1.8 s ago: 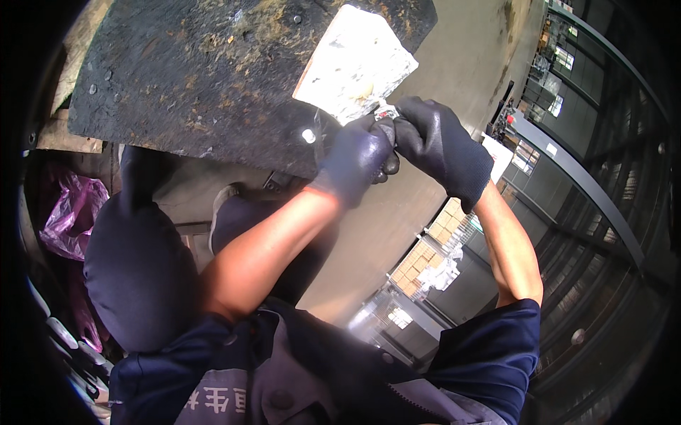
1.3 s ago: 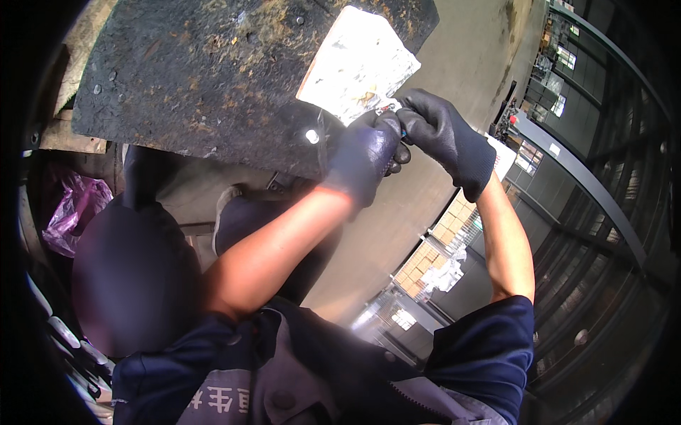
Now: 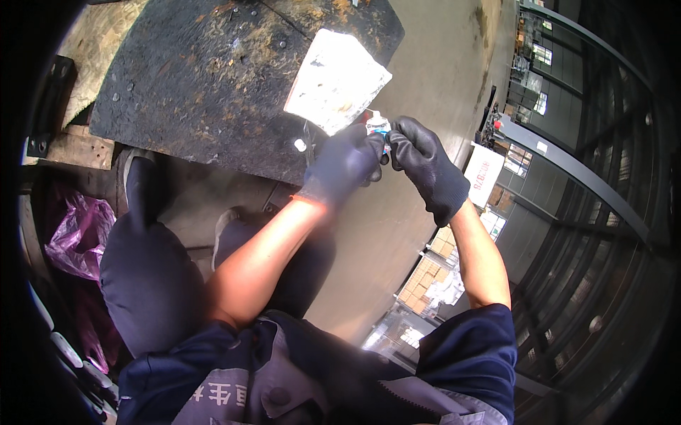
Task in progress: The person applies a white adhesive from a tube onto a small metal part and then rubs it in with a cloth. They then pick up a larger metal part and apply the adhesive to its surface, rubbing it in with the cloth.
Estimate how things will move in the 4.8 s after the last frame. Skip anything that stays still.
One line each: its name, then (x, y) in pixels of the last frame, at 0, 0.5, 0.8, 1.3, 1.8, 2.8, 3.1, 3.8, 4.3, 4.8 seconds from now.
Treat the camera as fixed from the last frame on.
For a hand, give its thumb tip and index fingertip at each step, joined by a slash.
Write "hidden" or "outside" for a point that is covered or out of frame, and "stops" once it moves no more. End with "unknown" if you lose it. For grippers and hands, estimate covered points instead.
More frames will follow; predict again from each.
left hand: (381, 134)/(382, 150) (382, 136)/(383, 154) (385, 141)/(388, 157) (388, 147)/(390, 155) (380, 137)/(379, 154) (395, 142)/(392, 159) (381, 142)/(383, 153) (388, 142)/(395, 154) (383, 127)/(385, 149) (374, 125)/(383, 145)
right hand: (394, 137)/(388, 146) (393, 133)/(385, 145) (397, 145)/(391, 146) (388, 136)/(382, 140) (391, 140)/(385, 131) (394, 137)/(389, 139) (387, 135)/(384, 141) (392, 141)/(385, 148) (391, 123)/(388, 129) (385, 130)/(383, 140)

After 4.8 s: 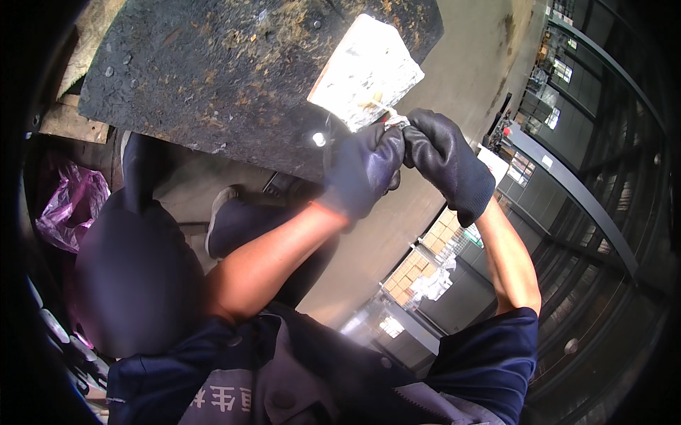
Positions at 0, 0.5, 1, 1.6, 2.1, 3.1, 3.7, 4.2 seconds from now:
left hand: (401, 129)/(408, 152) (391, 134)/(396, 152) (398, 131)/(403, 139) (396, 130)/(399, 134) (393, 127)/(396, 137) (399, 126)/(400, 137) (398, 138)/(394, 134) (396, 127)/(397, 144)
right hand: (412, 136)/(408, 146) (411, 136)/(416, 142) (410, 127)/(410, 123) (407, 126)/(405, 116) (403, 118)/(400, 122) (411, 119)/(407, 123) (421, 140)/(415, 133) (405, 134)/(409, 129)

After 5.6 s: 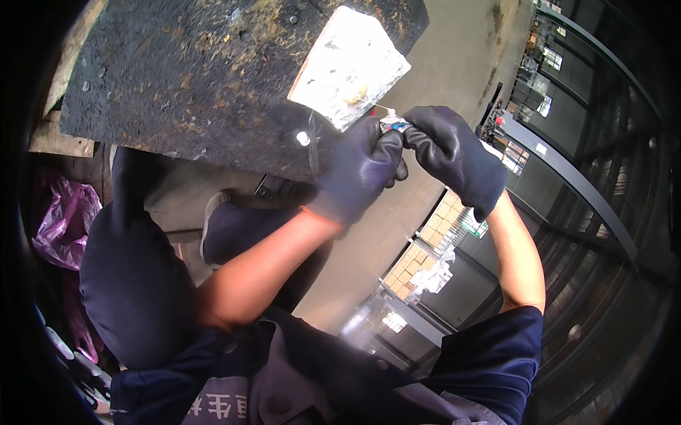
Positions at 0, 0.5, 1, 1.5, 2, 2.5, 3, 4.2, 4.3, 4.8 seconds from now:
crumpled white and blue adhesive tube: (393, 123) (394, 124) (389, 118) (390, 116) (384, 110) (383, 105) (391, 115) (401, 114) (400, 118) (402, 128)
left hand: (397, 132)/(406, 139) (390, 136)/(395, 146) (388, 133)/(388, 132) (390, 133)/(385, 143) (388, 117)/(397, 135) (388, 115)/(397, 132) (393, 125)/(401, 136) (400, 129)/(395, 133) (401, 132)/(394, 136) (404, 138)/(398, 147)
right hand: (412, 133)/(406, 128) (410, 136)/(398, 151) (404, 129)/(396, 118) (403, 123)/(399, 139) (392, 124)/(396, 122) (395, 109)/(397, 112) (405, 124)/(399, 117) (420, 120)/(406, 106) (418, 123)/(409, 113) (413, 133)/(404, 134)

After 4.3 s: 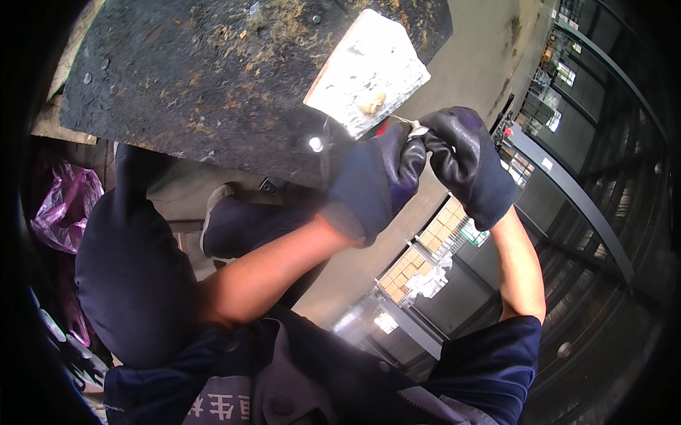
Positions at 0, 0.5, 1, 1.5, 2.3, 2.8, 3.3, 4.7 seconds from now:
crumpled white and blue adhesive tube: (417, 131) (418, 141) (410, 133) (396, 120) (405, 120) (411, 76) (403, 51) (411, 54)
left hand: (417, 145)/(409, 148) (420, 152)/(412, 160) (411, 144)/(408, 159) (398, 125)/(407, 152) (412, 132)/(414, 138) (405, 142)/(409, 152) (407, 150)/(413, 139) (380, 138)/(392, 130)
right hand: (435, 137)/(427, 127) (429, 148)/(419, 147) (417, 151)/(427, 141) (404, 133)/(415, 129) (420, 101)/(413, 97) (428, 56)/(419, 51) (431, 38)/(420, 34) (434, 189)/(425, 166)

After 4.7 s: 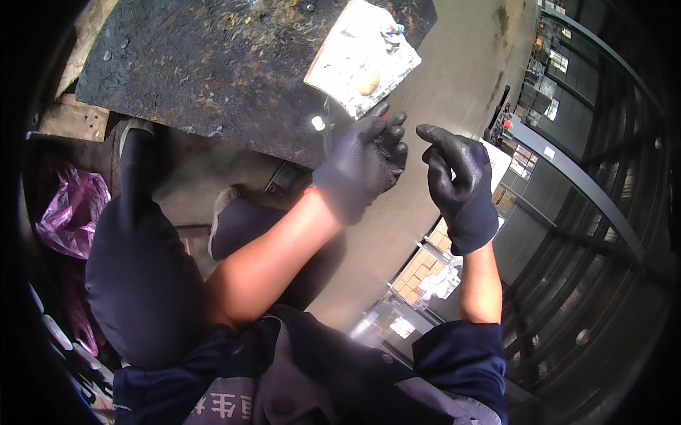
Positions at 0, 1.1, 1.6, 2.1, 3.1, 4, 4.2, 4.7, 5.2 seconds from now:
full white and red adhesive tube: hidden (324, 102) (324, 102) (300, 107) (344, 113) (412, 218) (399, 203) (412, 206) (407, 219)
small orange-red tube cap: hidden hidden hidden hidden hidden (451, 204) (440, 185) (449, 195) hidden
left hand: (381, 116)/(391, 108) outside unknown
right hand: (438, 158)/(427, 134) (353, 176)/(354, 168) (332, 110)/(332, 104) (320, 98)/(324, 91) (346, 112)/(344, 101) (422, 217)/(407, 211) (418, 202)/(403, 196) (451, 231)/(430, 193) (433, 221)/(419, 208)

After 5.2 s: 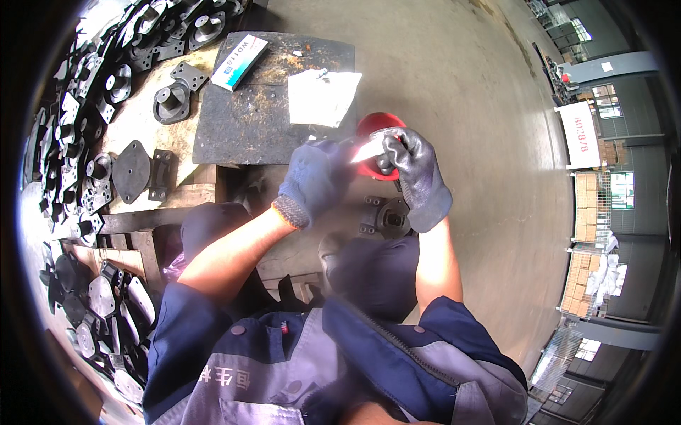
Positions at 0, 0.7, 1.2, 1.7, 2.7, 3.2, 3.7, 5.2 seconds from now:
full white and red adhesive tube: (370, 150) (360, 162) (353, 163) (354, 170) (355, 161) (361, 157) (356, 153) (330, 159)
small orange-red tube cap: hidden hidden (371, 160) (379, 164) (380, 152) (381, 138) (376, 140) hidden
left hand: (352, 169)/(359, 146) (343, 172)/(346, 150) (360, 176)/(358, 159) (359, 165)/(356, 180) (356, 163)/(362, 160) (363, 156)/(373, 160) (368, 153)/(376, 152) (333, 162)/(320, 153)
right hand: (387, 138)/(376, 140) (370, 148)/(375, 160) (374, 157)/(370, 160) (380, 159)/(373, 156) (412, 131)/(395, 126) (388, 132)/(375, 125) (385, 132)/(369, 128) (340, 140)/(338, 148)

